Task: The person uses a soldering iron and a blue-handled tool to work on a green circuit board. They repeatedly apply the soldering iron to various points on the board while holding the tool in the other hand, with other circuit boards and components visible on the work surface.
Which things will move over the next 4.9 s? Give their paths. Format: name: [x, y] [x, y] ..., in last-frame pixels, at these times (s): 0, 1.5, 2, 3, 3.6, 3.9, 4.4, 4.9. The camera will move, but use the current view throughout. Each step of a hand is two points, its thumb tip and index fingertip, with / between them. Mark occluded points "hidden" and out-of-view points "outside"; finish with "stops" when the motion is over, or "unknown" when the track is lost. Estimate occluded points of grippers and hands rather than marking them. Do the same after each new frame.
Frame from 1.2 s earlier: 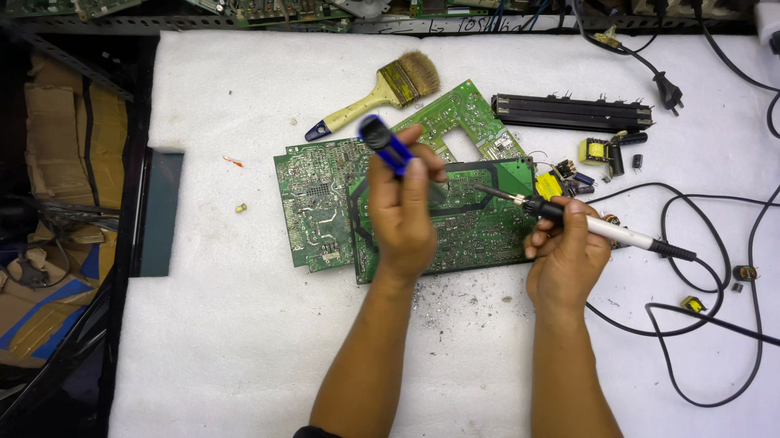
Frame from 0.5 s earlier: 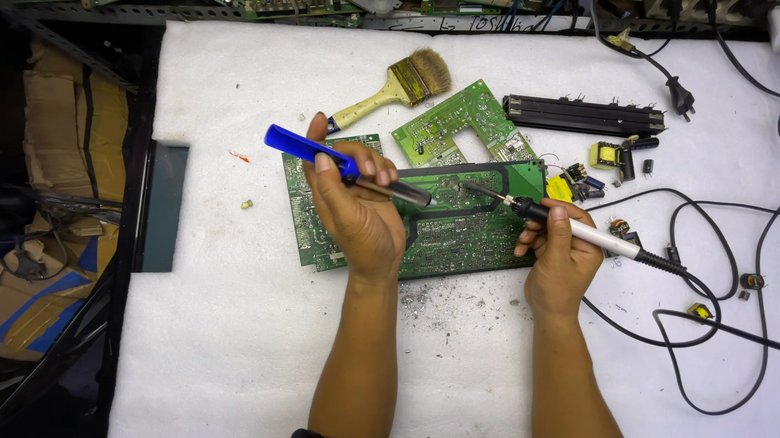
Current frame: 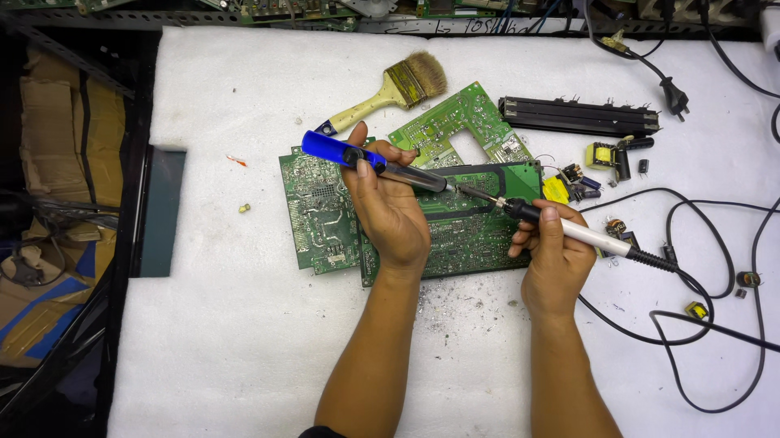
blue desoldering pump: [377, 164] [373, 162] [324, 156] [368, 159] stops
left hand: [359, 169]/[360, 134] [369, 165]/[354, 131] [320, 154]/[296, 127] [370, 158]/[350, 129] [374, 158]/[352, 130] stops

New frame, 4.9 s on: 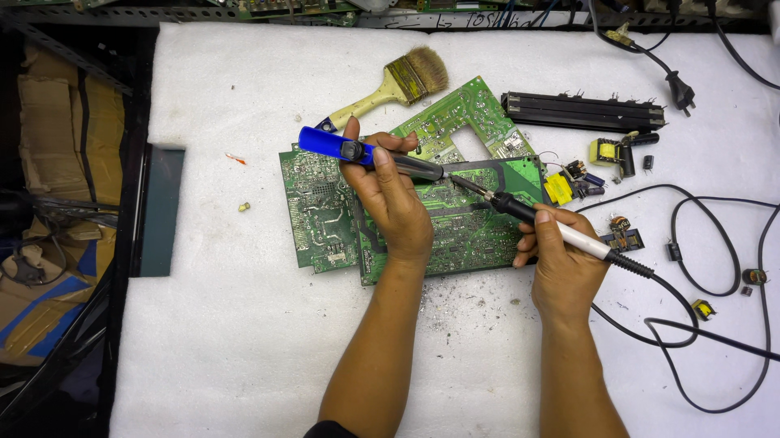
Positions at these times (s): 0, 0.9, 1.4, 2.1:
blue desoldering pump: [374, 157] [432, 157] [341, 179] [362, 160]
black and white soldering iron: [550, 225] [578, 219] [565, 222] [557, 224]
left hand: [378, 155]/[353, 126] [447, 164]/[438, 126] [259, 199]/[354, 178] [338, 155]/[334, 121]
right hand: [542, 210]/[537, 209] [585, 208]/[571, 204] [563, 208]/[551, 205] [555, 212]/[544, 208]

